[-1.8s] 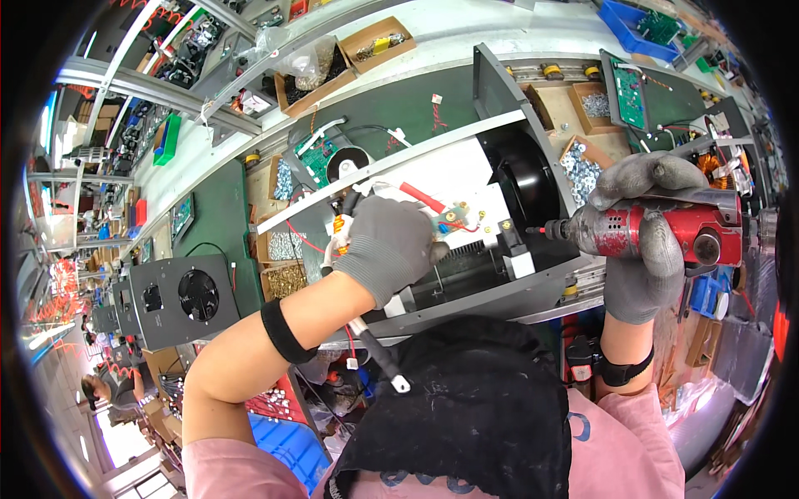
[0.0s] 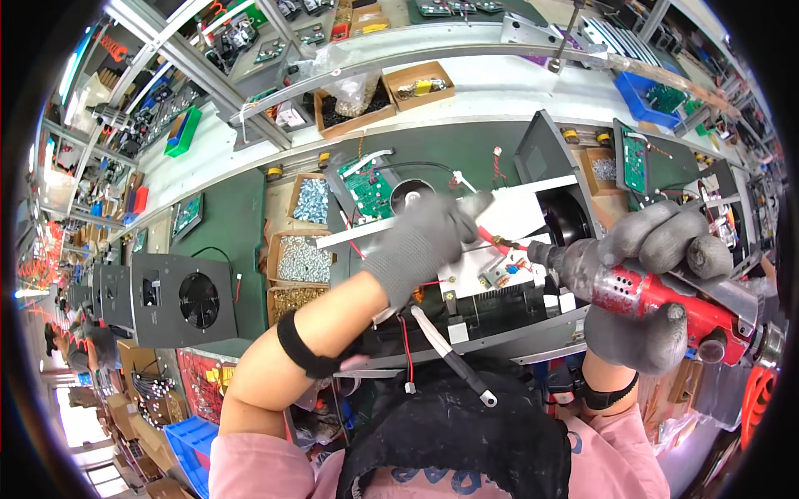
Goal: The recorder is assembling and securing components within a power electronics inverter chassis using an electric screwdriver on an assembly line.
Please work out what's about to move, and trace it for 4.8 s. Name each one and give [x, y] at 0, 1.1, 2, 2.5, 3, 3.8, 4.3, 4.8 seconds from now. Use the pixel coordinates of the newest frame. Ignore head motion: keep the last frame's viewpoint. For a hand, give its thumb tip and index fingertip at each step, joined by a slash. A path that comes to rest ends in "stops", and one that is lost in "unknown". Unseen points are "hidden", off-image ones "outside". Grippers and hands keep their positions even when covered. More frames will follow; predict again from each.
red power screwdriver: [649, 294] [672, 258] [675, 266] [682, 276] [674, 266] [628, 228] [632, 227] [628, 234]
white cable with black-sleeved lug: [448, 354] [448, 354] [448, 354] [448, 354] [448, 347] [462, 244] [479, 246] [478, 258]
brass bolt: [484, 233] [559, 219] [580, 229] [590, 245] [572, 242] [527, 219] [532, 220] [528, 229]
left hand: [485, 199]/[466, 218] [437, 248]/[435, 207] [473, 246]/[464, 220] [501, 287]/[472, 285] [450, 349]/[458, 311] [467, 250]/[472, 226] [454, 241]/[474, 231] [459, 247]/[470, 247]
right hand: [672, 342]/[708, 243] [703, 284]/[709, 214] [707, 294]/[712, 234] [713, 285]/[716, 234] [712, 283]/[715, 230] [668, 235]/[658, 180] stops

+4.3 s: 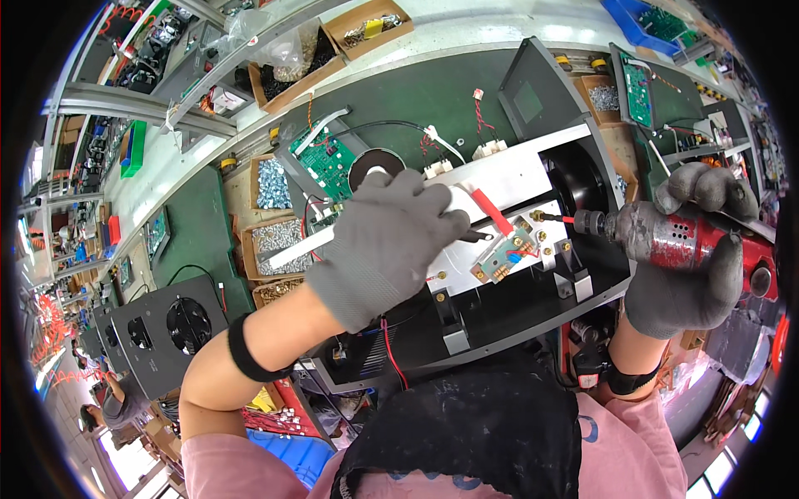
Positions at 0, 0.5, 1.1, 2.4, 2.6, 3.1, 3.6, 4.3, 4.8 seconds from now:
red power screwdriver: [680, 240] [674, 247] [671, 250] [573, 323] [558, 332] [553, 333] [586, 287] [593, 279] [611, 290]
white cable with black-sleeved lug: [466, 233] [467, 243] [472, 245] [488, 244] stops
brass bolt: [538, 216] [533, 228] [528, 231] [454, 280] [445, 278] [440, 279] hidden hidden hidden
left hand: [431, 237]/[457, 219] [440, 239]/[455, 233] [445, 242]/[460, 238] [464, 228]/[471, 223] [466, 233]/[474, 225] [468, 239]/[486, 204] [475, 232]/[484, 203] [472, 245]/[490, 205] [478, 248]/[501, 210]
right hand: [732, 263]/[729, 180] [727, 268]/[723, 182] [724, 260]/[727, 183] [521, 307]/[548, 281] [517, 326]/[548, 297] [511, 347]/[539, 297] [585, 314]/[608, 237] [561, 286]/[591, 231] [596, 301]/[637, 225]

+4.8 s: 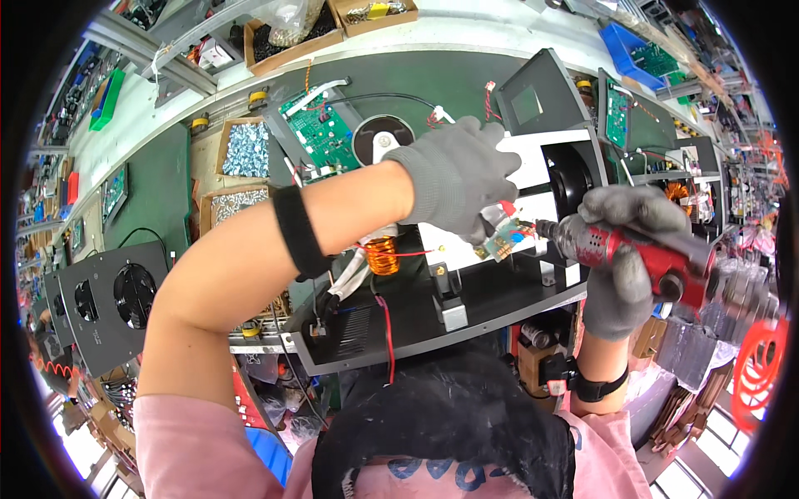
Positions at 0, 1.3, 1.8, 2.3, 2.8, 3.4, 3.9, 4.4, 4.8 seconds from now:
red power screwdriver: [630, 253] [695, 289] [686, 344] [694, 336] [687, 396] outside outside [405, 457] [424, 387]
white cable with black-sleeved lug: [484, 226] [501, 184] stops
left hand: [475, 228]/[500, 194] [337, 182]/[334, 177] [333, 191]/[343, 186] [286, 167]/[303, 160] [325, 209]/[345, 202] [307, 335]/[351, 343] [275, 355]/[320, 357] [245, 361]/[253, 353] [215, 382]/[215, 388]
right hand: [621, 260]/[648, 204] [735, 317]/[747, 265] [722, 371]/[735, 321] [720, 364]/[733, 307] [719, 435]/[766, 350] outside outside outside/[453, 462] outside/[524, 329]

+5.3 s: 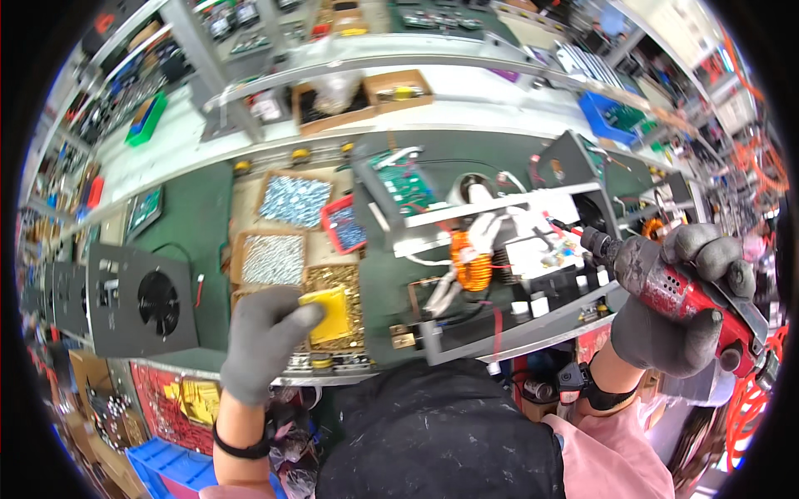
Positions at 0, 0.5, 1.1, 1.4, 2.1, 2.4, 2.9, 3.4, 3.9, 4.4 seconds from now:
red power screwdriver: [672, 292] [694, 225] [658, 178] [643, 171] [633, 175] [639, 178] [686, 201] [681, 195] [676, 195] [651, 213]
yellow rectangular plate: [325, 314] [557, 226] [552, 226] [553, 228] [557, 229] stops
left hand: [319, 309]/[295, 327] [569, 221]/[552, 222] [554, 234]/[546, 208] [561, 239]/[544, 214] [563, 238]/[548, 218] [567, 236]/[549, 222] [584, 187]/[580, 201] [581, 181]/[580, 204] [582, 183]/[587, 219] [568, 217]/[561, 245]
right hand: [708, 341]/[730, 269] [706, 234]/[709, 203] [649, 176]/[644, 155] [625, 171]/[622, 148] [605, 178]/[610, 159] [614, 181]/[619, 160] [702, 215]/[700, 179] [693, 207]/[694, 171] [689, 204]/[688, 170] [643, 213]/[642, 191]

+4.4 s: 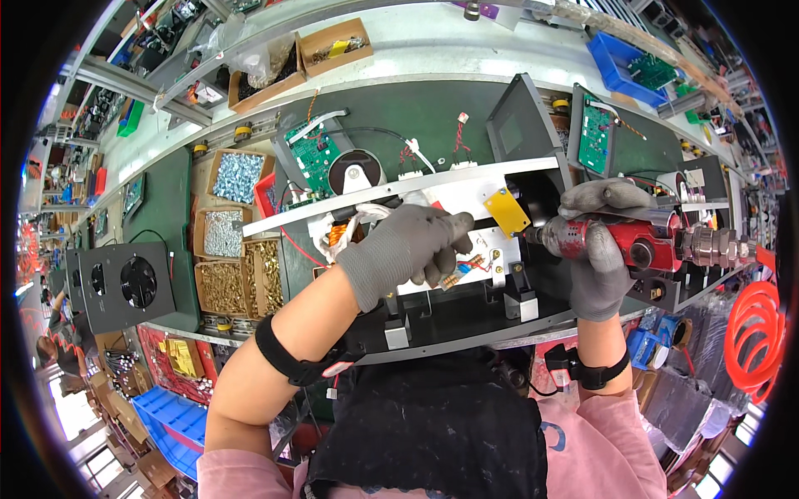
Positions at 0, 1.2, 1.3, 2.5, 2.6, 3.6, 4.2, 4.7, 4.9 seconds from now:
red power screwdriver: [618, 241] [573, 247] [572, 246] [607, 273] [606, 272] [586, 240] [579, 174] [561, 165] [556, 172]
left hand: [468, 218]/[461, 254] [428, 343]/[419, 339] [428, 277]/[439, 268] [467, 181]/[478, 221] [468, 179]/[479, 221] [465, 176]/[475, 199] [448, 219]/[460, 213] [451, 221]/[466, 218] [443, 219]/[461, 227]
right hand: [595, 239]/[611, 191] [533, 229]/[566, 204] [529, 225]/[553, 204] [631, 329]/[680, 219] [632, 326]/[680, 218] [616, 310]/[660, 181] [537, 166]/[565, 116] [508, 157]/[529, 132] [503, 162]/[518, 140]

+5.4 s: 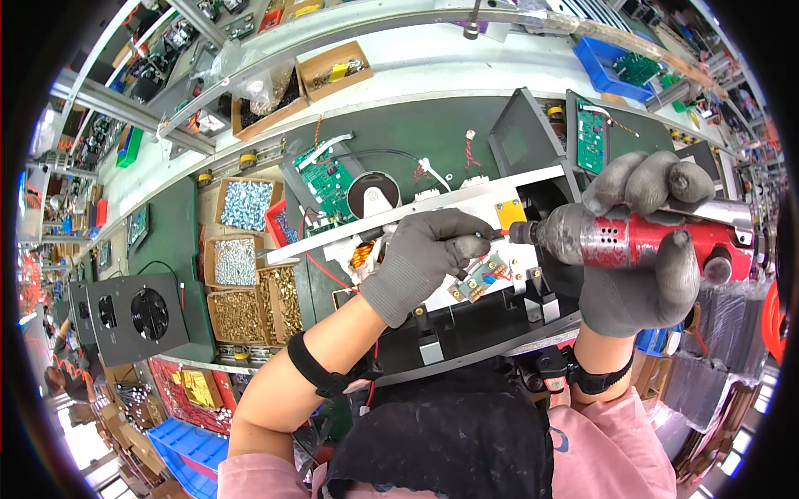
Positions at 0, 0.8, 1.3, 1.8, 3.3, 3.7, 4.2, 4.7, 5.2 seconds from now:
red power screwdriver: [634, 241] [645, 238] [614, 228] [609, 216] [596, 185] [592, 189] [583, 205] [641, 240] [606, 355]
left hand: [487, 244]/[486, 234] [495, 249]/[496, 221] [457, 206]/[455, 195] [357, 185]/[362, 182] [368, 187]/[371, 184] [369, 188]/[372, 185] [366, 188]/[371, 183] [439, 267]/[472, 226] [320, 254]/[325, 205]
right hand: [681, 255]/[672, 165] [660, 249]/[664, 182] [577, 216]/[595, 192] [581, 210]/[593, 172] [563, 177]/[579, 137] [555, 181]/[573, 142] [536, 196]/[550, 163] [636, 241]/[647, 180] [587, 356]/[602, 355]

